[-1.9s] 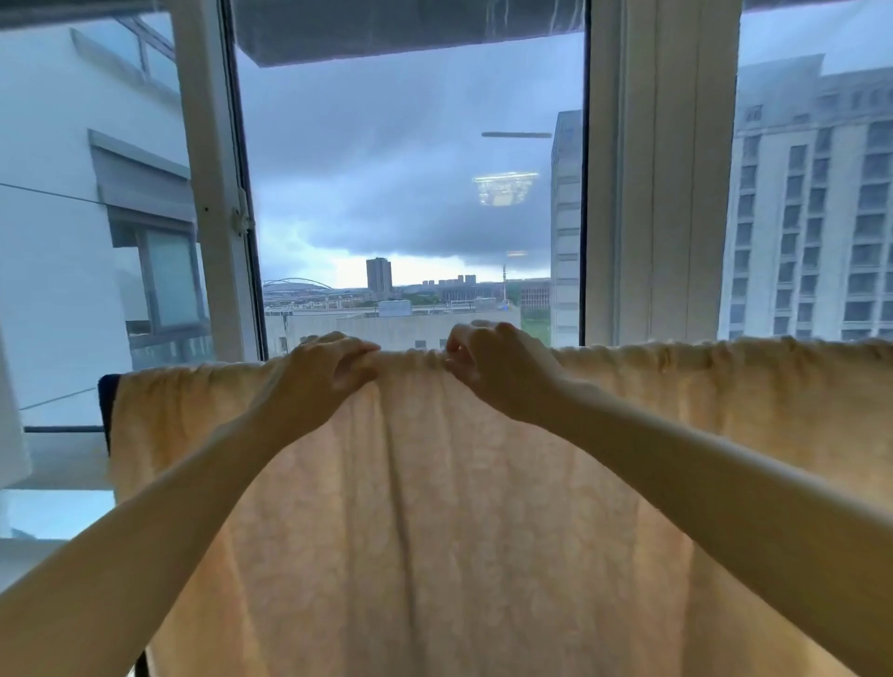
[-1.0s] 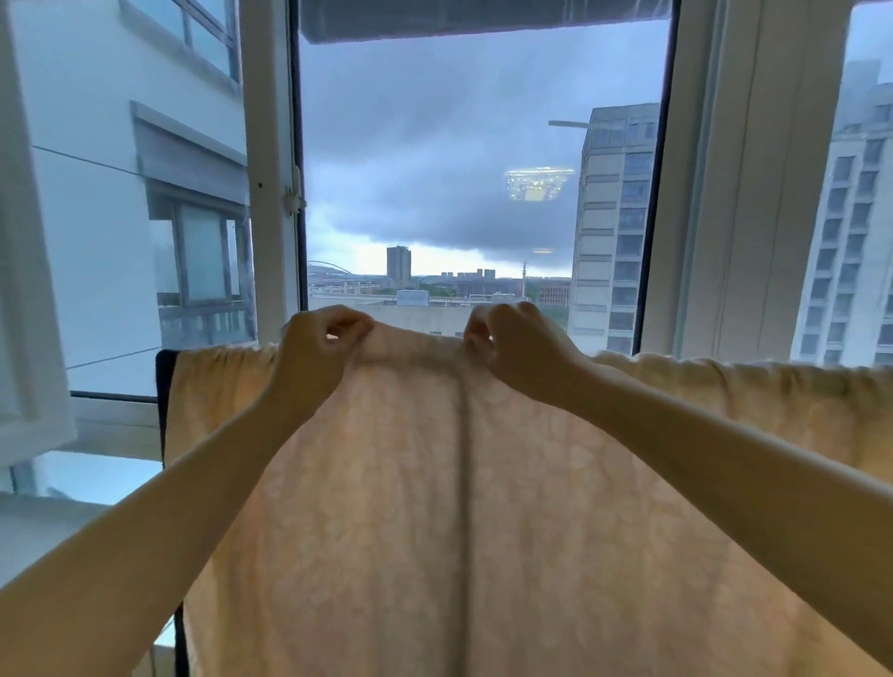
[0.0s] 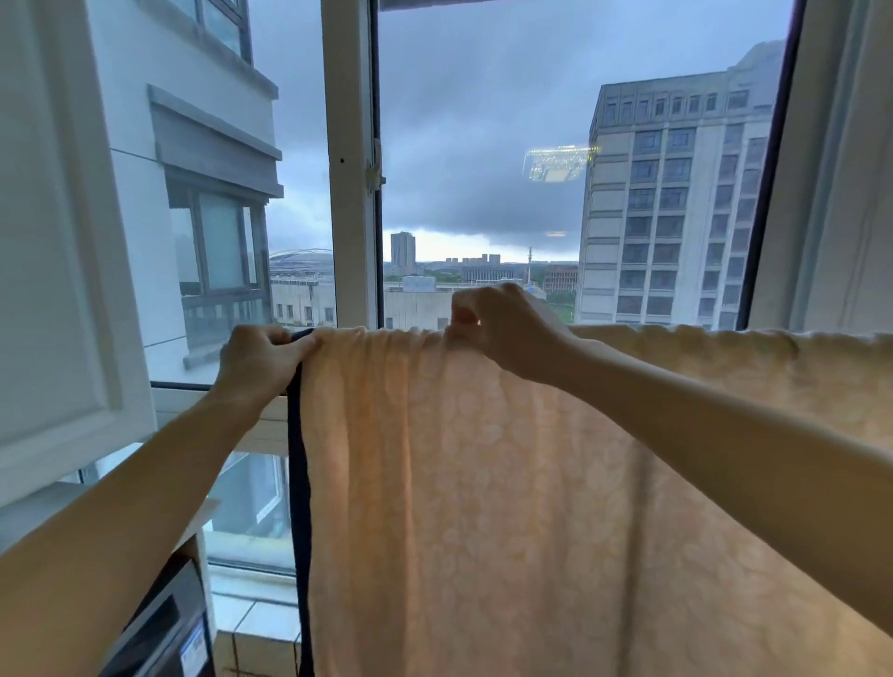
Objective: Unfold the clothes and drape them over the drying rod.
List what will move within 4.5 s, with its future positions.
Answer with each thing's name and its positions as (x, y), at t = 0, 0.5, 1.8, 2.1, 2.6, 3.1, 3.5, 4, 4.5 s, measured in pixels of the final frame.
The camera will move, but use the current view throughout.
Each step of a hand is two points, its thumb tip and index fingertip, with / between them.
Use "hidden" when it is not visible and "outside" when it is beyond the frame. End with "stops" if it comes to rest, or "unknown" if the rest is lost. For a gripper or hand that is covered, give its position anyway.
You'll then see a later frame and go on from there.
peach leaf-patterned sheet with dark trim: (572, 510) (536, 511) (511, 510) (494, 509) (485, 508) (498, 507) (503, 509) (512, 520) (574, 522)
left hand: (327, 331)/(313, 354) (316, 320)/(295, 331) (290, 342)/(293, 342) (207, 347)/(214, 343) (302, 368)/(301, 368) (295, 324)/(294, 321) (292, 317)/(296, 317) (347, 336)/(356, 325) (359, 312)/(361, 320)
right hand: (450, 324)/(464, 328) (443, 322)/(449, 330) (364, 303)/(369, 312) (359, 297)/(362, 303) (337, 322)/(343, 330) (366, 312)/(372, 322) (385, 315)/(392, 332) (409, 326)/(413, 333) (457, 318)/(464, 330)

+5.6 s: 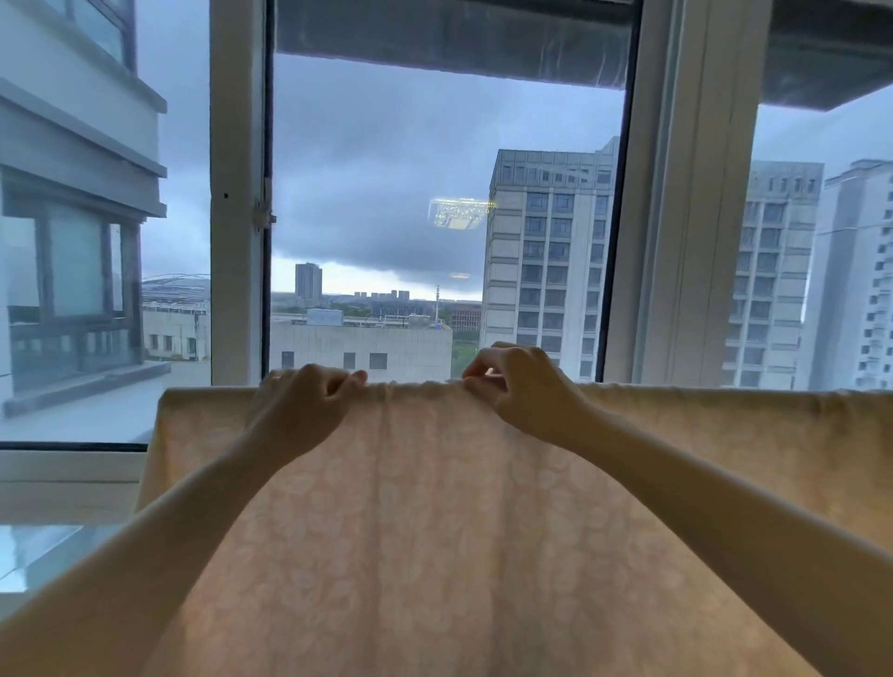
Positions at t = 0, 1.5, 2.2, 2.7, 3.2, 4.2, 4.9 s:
peach leaf-patterned sheet with dark trim: (509, 530) (589, 521) (613, 527) (661, 532) (740, 534) (816, 530) (809, 527)
left hand: (363, 371)/(333, 414) (513, 372)/(495, 382) (574, 386)/(551, 392) (664, 415)/(639, 378) (678, 391)/(630, 398) (782, 414)/(731, 390) (778, 415)/(731, 395)
right hand: (464, 380)/(465, 379) (588, 367)/(585, 374) (658, 378)/(655, 377) (693, 376)/(688, 374) (758, 390)/(752, 387) (830, 375)/(821, 376) (881, 358)/(876, 364)

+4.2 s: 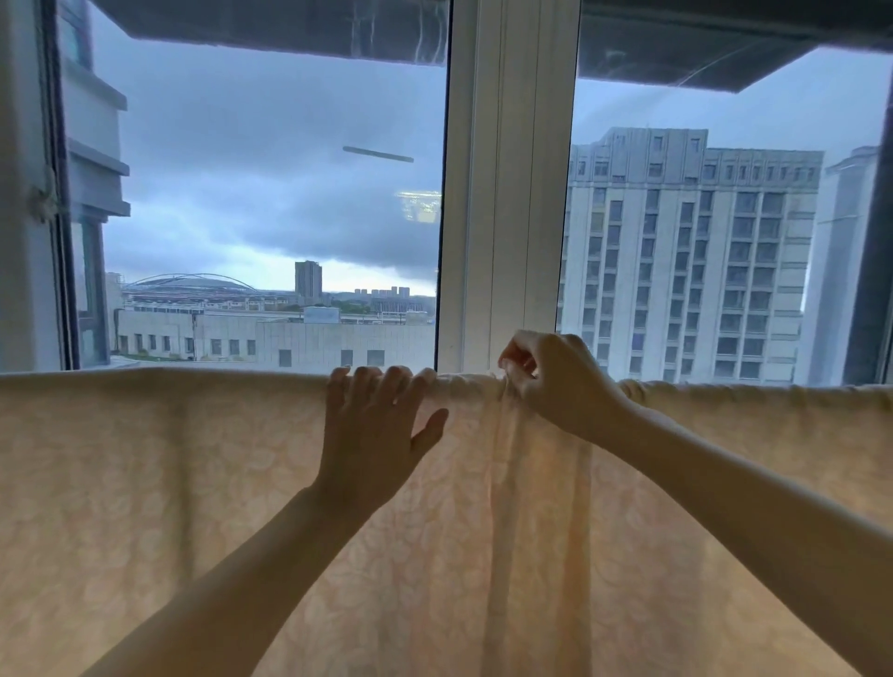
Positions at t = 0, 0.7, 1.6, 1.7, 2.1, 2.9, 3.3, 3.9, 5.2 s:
peach leaf-patterned sheet with dark trim: (453, 530) (459, 527) (525, 540) (529, 540) (539, 538) (580, 536) (620, 536) (747, 558) (769, 547)
left hand: (440, 406)/(415, 380) (439, 406)/(415, 385) (551, 421)/(522, 383) (551, 420)/(521, 384) (566, 419)/(533, 383) (621, 424)/(586, 381) (677, 433)/(643, 381) (702, 395)/(661, 396) (723, 410)/(673, 384)
right hand: (505, 362)/(501, 363) (575, 343)/(574, 350) (618, 377)/(609, 373) (619, 380)/(608, 374) (649, 346)/(643, 351) (681, 367)/(674, 371) (697, 366)/(687, 371) (735, 393)/(725, 379) (793, 366)/(777, 375)

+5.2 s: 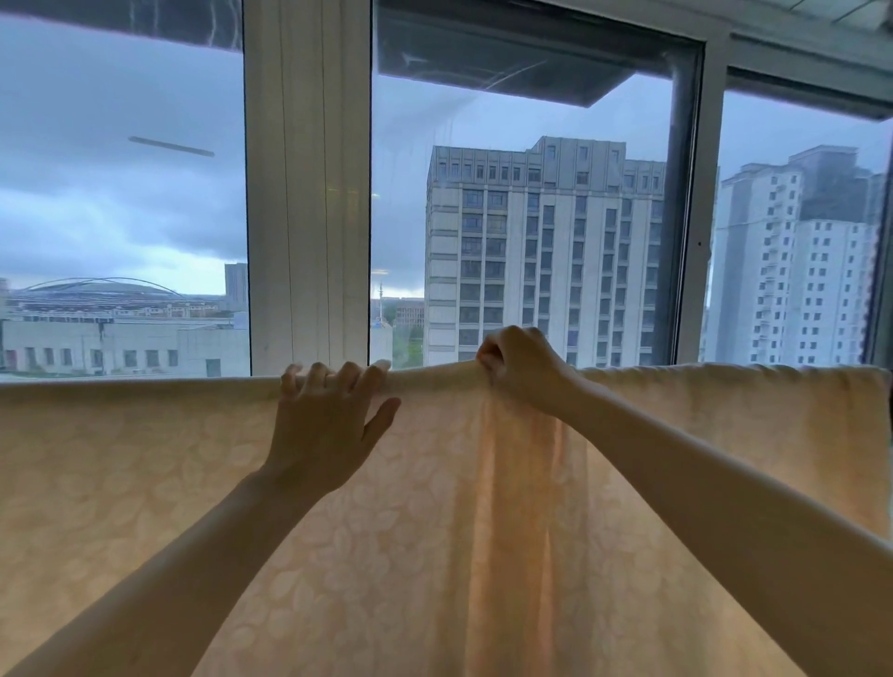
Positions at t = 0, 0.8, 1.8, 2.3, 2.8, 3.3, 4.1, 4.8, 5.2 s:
peach leaf-patterned sheet with dark trim: (440, 523) (479, 519) (484, 504) (493, 500) (556, 491) (591, 496) stops
left hand: (396, 398)/(376, 375) (503, 412)/(471, 374) (498, 417)/(480, 367) (525, 409)/(501, 372) (600, 403)/(561, 373) (583, 381)/(556, 372) (580, 390)/(555, 373) (583, 391)/(558, 373) (588, 398)/(565, 371)
right hand: (489, 354)/(480, 363) (530, 369)/(523, 367) (561, 358)/(546, 364) (581, 353)/(569, 356) (629, 356)/(610, 348) (622, 353)/(607, 353) (652, 368)/(639, 364) (651, 362)/(651, 365) (661, 357)/(659, 360)

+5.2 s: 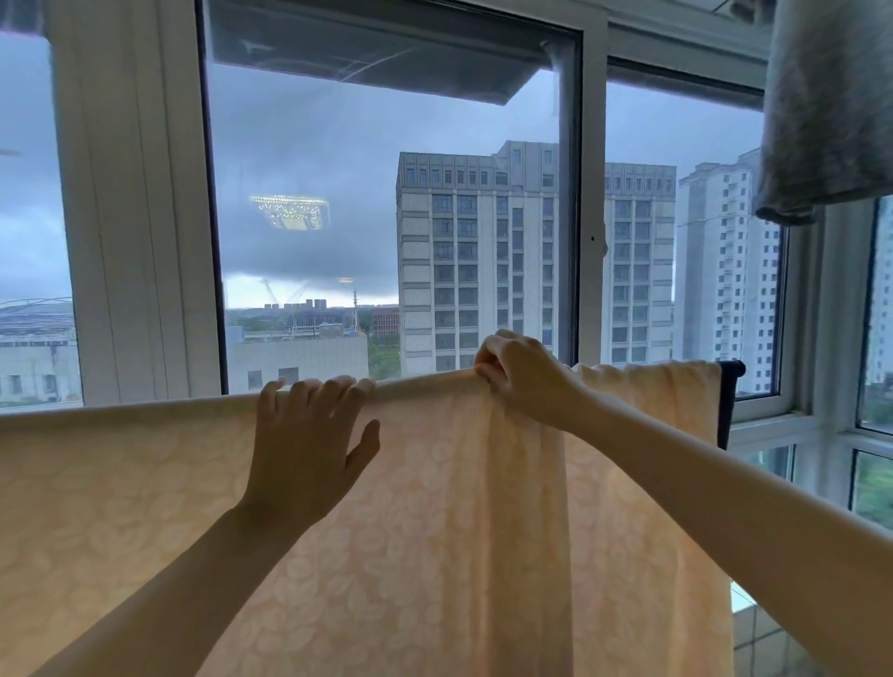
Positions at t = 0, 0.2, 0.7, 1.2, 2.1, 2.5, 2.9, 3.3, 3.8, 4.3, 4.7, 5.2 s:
peach leaf-patterned sheet with dark trim: (377, 537) (388, 532) (439, 524) (440, 517) (482, 497) (482, 497) (488, 501) (534, 504) (554, 505) (562, 502) (555, 499) (594, 504)
left hand: (373, 420)/(361, 388) (408, 412)/(393, 385) (501, 413)/(473, 384) (489, 404)/(462, 385) (483, 389)/(459, 387) (475, 395)/(457, 383) (504, 390)/(483, 376) (587, 397)/(554, 377) (617, 394)/(586, 375) (629, 393)/(599, 370) (617, 388)/(581, 374) (668, 401)/(635, 367)
right hand: (478, 364)/(479, 369) (481, 367)/(482, 372) (541, 360)/(520, 348) (521, 375)/(516, 362) (603, 348)/(590, 337) (567, 350)/(562, 355) (587, 360)/(582, 359) (616, 364)/(599, 359) (649, 371)/(638, 358) (634, 368)/(618, 354) (671, 351)/(662, 349) (695, 356)/(681, 349)

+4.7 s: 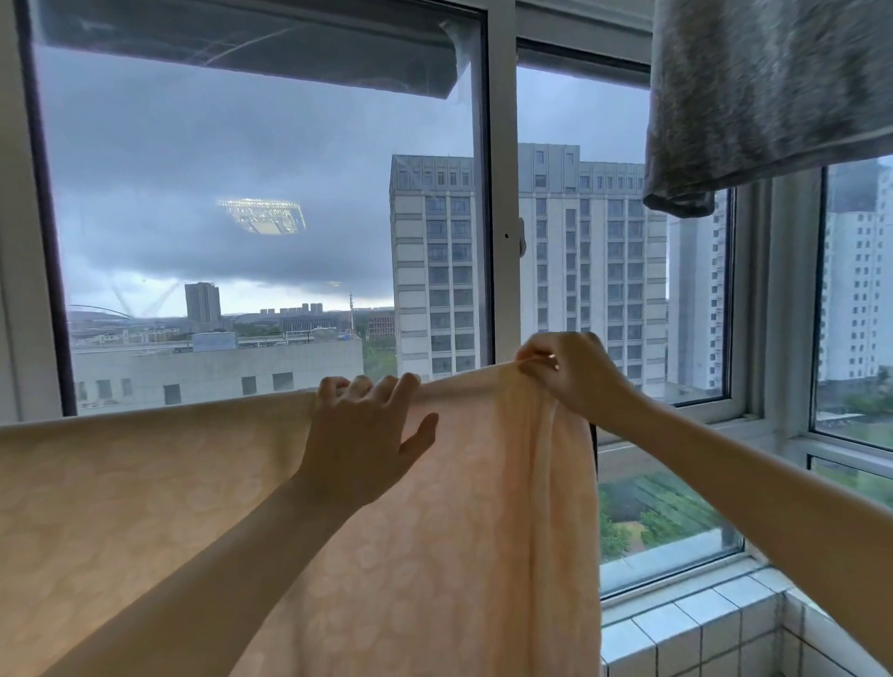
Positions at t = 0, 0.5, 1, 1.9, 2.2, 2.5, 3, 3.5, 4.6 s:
peach leaf-patterned sheet with dark trim: (349, 551) (401, 555) (400, 544) (418, 530) (425, 533) (425, 536) (406, 541) (399, 548) (460, 531)
left hand: (435, 412)/(408, 394) (502, 426)/(479, 383) (495, 428)/(472, 381) (487, 426)/(467, 379) (487, 425)/(464, 384) (485, 425)/(465, 385) (462, 401)/(456, 392) (472, 378)/(469, 379) (499, 378)/(486, 381)
right hand: (517, 364)/(509, 362) (542, 370)/(531, 361) (553, 372)/(590, 380) (631, 320)/(632, 339) (645, 405)/(666, 417) (641, 401)/(650, 408) (557, 377)/(550, 371) (565, 342)/(556, 348) (603, 377)/(597, 387)

